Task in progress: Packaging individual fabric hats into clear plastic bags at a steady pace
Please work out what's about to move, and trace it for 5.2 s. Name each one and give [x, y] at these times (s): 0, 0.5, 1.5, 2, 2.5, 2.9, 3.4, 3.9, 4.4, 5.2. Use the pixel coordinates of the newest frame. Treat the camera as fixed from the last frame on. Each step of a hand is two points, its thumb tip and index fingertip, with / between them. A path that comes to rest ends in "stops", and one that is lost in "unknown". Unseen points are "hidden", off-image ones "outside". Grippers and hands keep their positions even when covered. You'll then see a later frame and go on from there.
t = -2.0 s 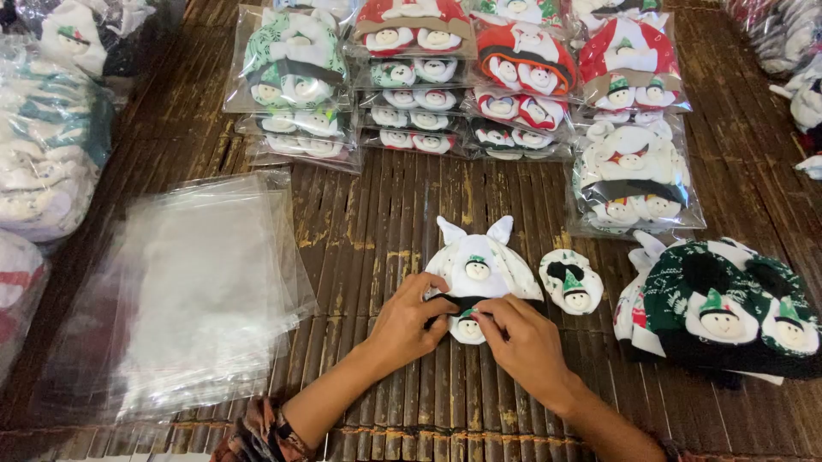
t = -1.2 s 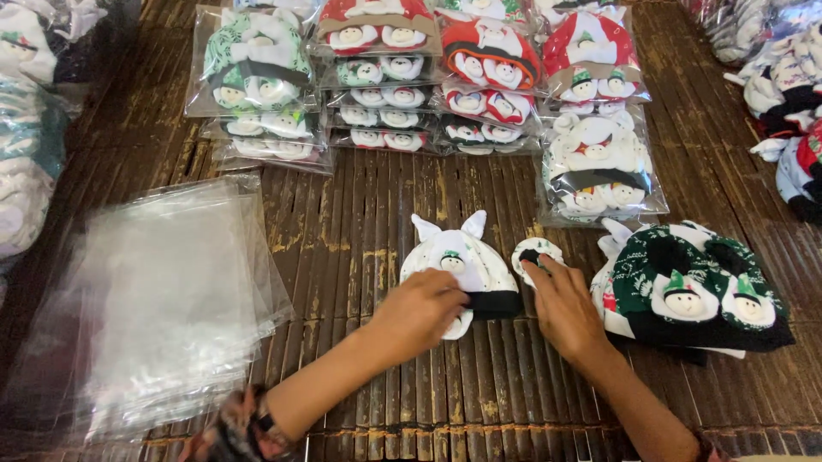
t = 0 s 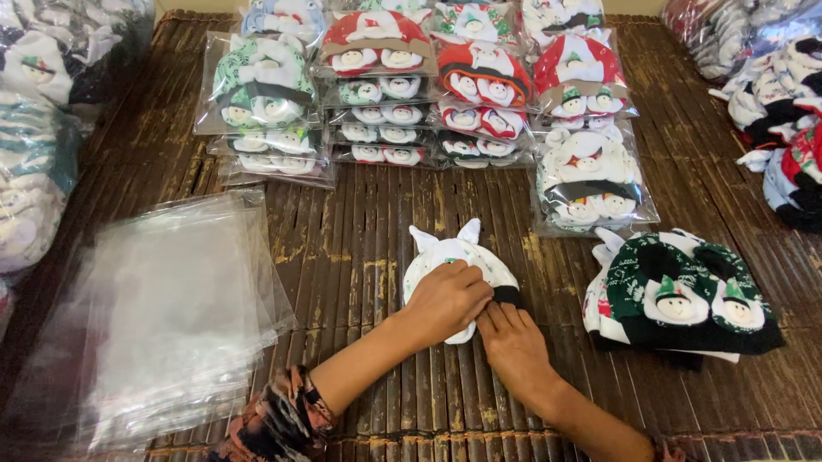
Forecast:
clear plastic bag: hidden hidden hidden hidden hidden hidden [183, 305] [183, 300] [232, 283] [443, 230]
left hand: [483, 297]/[484, 293] [476, 313]/[481, 302] [467, 312]/[476, 309] [426, 320]/[429, 301] [423, 325]/[428, 314] [419, 326]/[419, 324] [429, 315]/[435, 306] [202, 339]/[204, 339] [284, 266]/[286, 260] [441, 291]/[442, 292]
right hand: [486, 331]/[483, 308] [521, 331]/[513, 321] [511, 314]/[520, 301] [452, 324]/[459, 305] [459, 332]/[458, 326] [491, 290]/[486, 285] [493, 298]/[488, 289] [508, 287]/[501, 277] [481, 301]/[475, 290] [479, 274]/[479, 286]

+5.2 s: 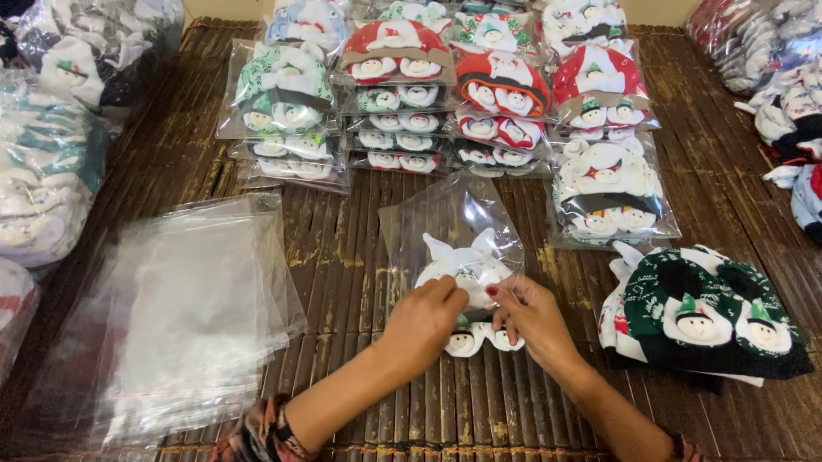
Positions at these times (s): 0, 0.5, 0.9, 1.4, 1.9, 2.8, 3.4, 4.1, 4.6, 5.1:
white hat with ears and black brim: [467, 280] [467, 280] [467, 280] [469, 286] [506, 328] [475, 339] [480, 332] [476, 328] [477, 297] [471, 291]
white bootie with snowman face: [462, 341] [462, 341] [462, 341] [462, 341] [501, 393] [487, 397] [488, 402] [477, 395] [477, 367] [474, 365]
white bootie with snowman face: [506, 338] [506, 338] [506, 338] [508, 336] [560, 386] hidden hidden [520, 377] [515, 349] [510, 339]
clear plastic bag: [456, 241] [453, 243] [455, 242] [434, 218] [432, 229] [439, 241] [443, 247] [450, 257] stops
left hand: [453, 301]/[455, 302] [470, 312]/[476, 274] [434, 305]/[475, 277] [409, 243]/[433, 218] [434, 261]/[456, 252] [452, 301]/[475, 287] [485, 319]/[501, 290] [483, 333]/[502, 303] [484, 342]/[505, 307] [486, 362]/[493, 300]
right hand: [492, 285]/[493, 297] [494, 288]/[493, 296] [494, 285]/[494, 293] [494, 295]/[517, 283] [544, 333]/[551, 302] [477, 342]/[474, 309] [473, 355]/[469, 330] [520, 336]/[523, 328] [534, 336]/[547, 301] [532, 333]/[522, 296]

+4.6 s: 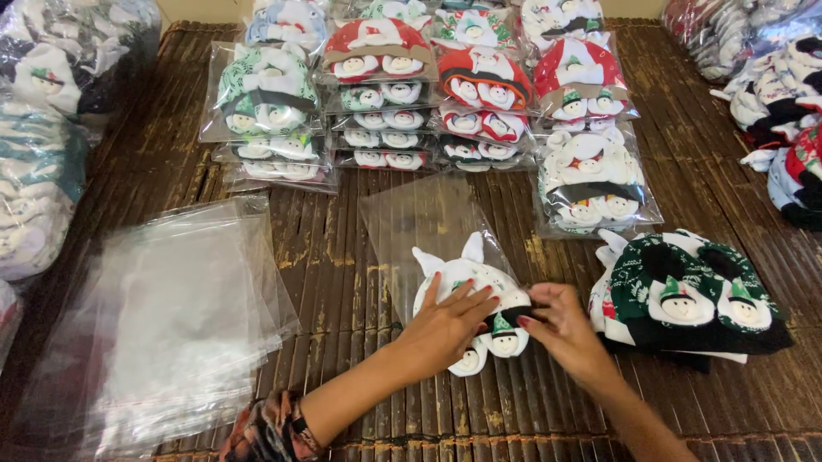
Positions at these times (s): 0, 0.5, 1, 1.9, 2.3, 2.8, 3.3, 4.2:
white hat with ears and black brim: [465, 290] [459, 285] [454, 276] [454, 258] [452, 258] [449, 259] stops
white bootie with snowman face: [467, 359] [465, 357] [453, 333] [444, 312] [439, 316] [437, 316] [440, 312] hidden
white bootie with snowman face: [505, 340] [499, 330] [491, 321] [484, 300] [484, 296] [481, 297] [479, 301] hidden
left hand: [474, 335]/[494, 300] [476, 355]/[481, 293] [429, 332]/[438, 303] [436, 297]/[439, 267] [420, 311]/[433, 261] [421, 311]/[431, 260] [429, 303]/[435, 263] [448, 324]/[466, 292]
right hand: [523, 327]/[535, 292] [521, 324]/[510, 288] [500, 338]/[498, 292] [479, 339]/[467, 318] [452, 303]/[457, 293] [454, 305]/[451, 293] [467, 341]/[453, 325] [453, 335]/[446, 302]

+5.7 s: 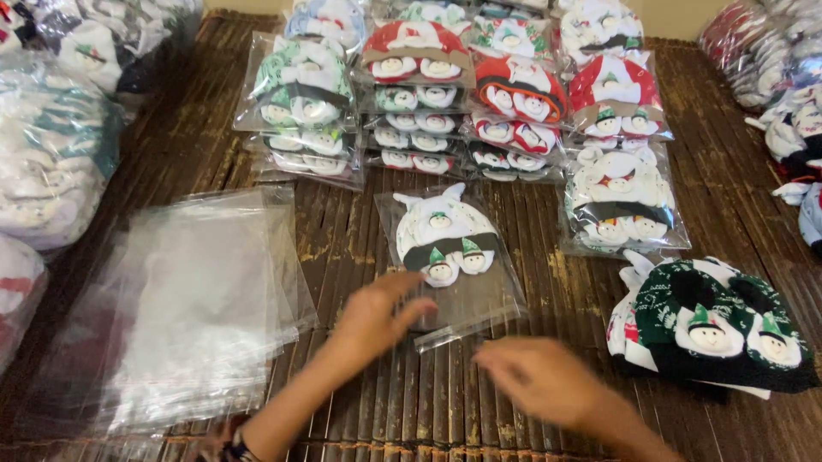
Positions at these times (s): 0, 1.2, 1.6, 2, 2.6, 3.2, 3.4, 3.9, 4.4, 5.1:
white hat with ears and black brim: [443, 227] [451, 233] [457, 231] [450, 226] [536, 213] [632, 164] [634, 163] [640, 157] stops
white bootie with snowman face: [441, 271] [441, 270] [445, 271] [435, 266] [515, 259] [624, 205] [626, 205] [637, 202] stops
white bootie with snowman face: [475, 259] [481, 262] [484, 268] [474, 265] [561, 259] [662, 204] [664, 203] [673, 198] stops
clear plastic bag: [452, 263] [457, 262] [460, 246] [452, 237] [536, 230] [633, 179] [634, 179] [646, 172] stops
dark green patterned hat: [719, 325] [719, 325] [719, 325] [719, 325] [719, 325] [719, 325] [719, 325] [719, 325] [704, 289] [464, 299]
dark green bootie with snowman face: [703, 318] [703, 318] [703, 318] [703, 318] [703, 318] [703, 318] [703, 318] [703, 318] [683, 282] [444, 302]
dark green bootie with snowman face: [767, 329] [767, 329] [767, 329] [767, 329] [767, 329] [767, 329] [767, 329] [767, 329] [734, 293] [493, 288]
left hand: [428, 298]/[423, 273] [408, 293]/[406, 292] [401, 285]/[408, 285] [403, 270]/[389, 259] [474, 253]/[469, 223] [580, 206]/[578, 187] [584, 205]/[584, 185] [559, 221]/[544, 191] [519, 290]/[528, 273] [420, 254]/[415, 238]
right hand: [487, 363]/[476, 363] [525, 269]/[520, 276] [528, 279]/[525, 282] [520, 263]/[526, 260] [611, 258]/[585, 232] [691, 224]/[678, 190] [690, 221]/[682, 189] [728, 400]/[714, 316] [750, 303]/[729, 286] [472, 317]/[454, 310]

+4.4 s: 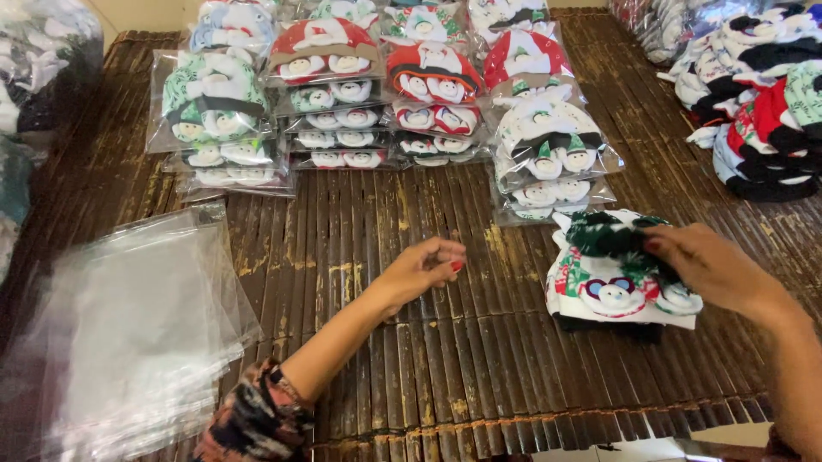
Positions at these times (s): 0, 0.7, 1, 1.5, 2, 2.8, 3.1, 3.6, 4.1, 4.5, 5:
dark green patterned hat: [616, 241] [393, 284] [405, 288] [400, 274] [400, 271] [400, 271] [403, 275] [406, 269] stops
dark green bootie with snowman face: [600, 237] [375, 291] [384, 293] [379, 280] [381, 281] [372, 277] [407, 245] [457, 254] [404, 316] [393, 324] [408, 313]
dark green bootie with snowman face: [645, 241] [420, 270] [426, 292] [427, 279] [424, 280] [501, 260] stops
left hand: [455, 269]/[464, 251] [357, 248]/[354, 233] [380, 283]/[361, 267] [379, 268]/[346, 219] [377, 267]/[373, 253] [340, 243]/[332, 220] [389, 280]/[382, 280] [392, 296]/[387, 292] [396, 279]/[396, 270] [386, 301]/[387, 292] [389, 318]/[397, 294]
right hand: [662, 249]/[645, 236] [411, 302]/[395, 297] [453, 264]/[458, 261] [437, 264]/[436, 255] [432, 267]/[434, 259] [395, 309]/[381, 284] [442, 241]/[434, 232] [478, 250]/[489, 242] [419, 323]/[408, 305] [394, 346]/[397, 313] [428, 310]/[422, 296]

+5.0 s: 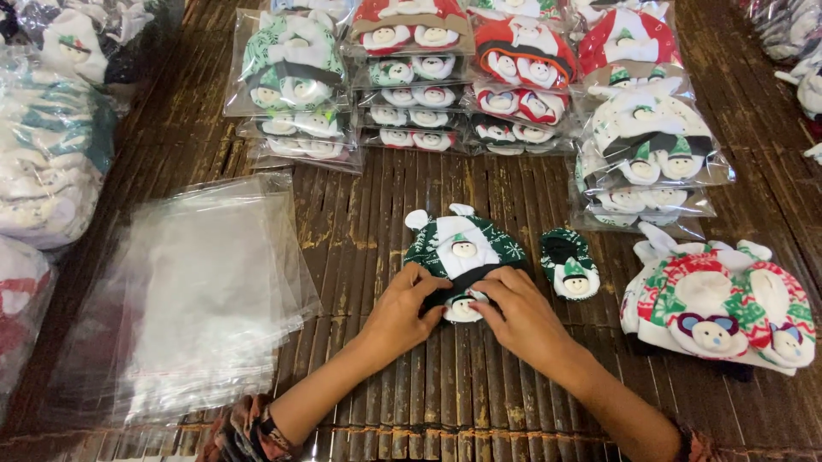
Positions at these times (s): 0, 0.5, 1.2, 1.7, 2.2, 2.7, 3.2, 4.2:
dark green bootie with snowman face: [569, 263] [569, 263] [569, 263] [561, 254] [548, 258] [488, 308] [493, 295] [498, 297]
left hand: [437, 309]/[448, 285] [433, 312]/[445, 289] [431, 322]/[433, 315] [482, 307]/[493, 288] [481, 272]/[482, 269] [480, 257]/[482, 255] [460, 291]/[480, 277] [485, 299]/[491, 271]
right hand: [479, 305]/[474, 291] [471, 318]/[467, 302] [499, 283]/[488, 277] [569, 315]/[561, 262] [558, 278]/[560, 241] [497, 330]/[477, 314] [525, 326]/[492, 287] [509, 293]/[506, 284]

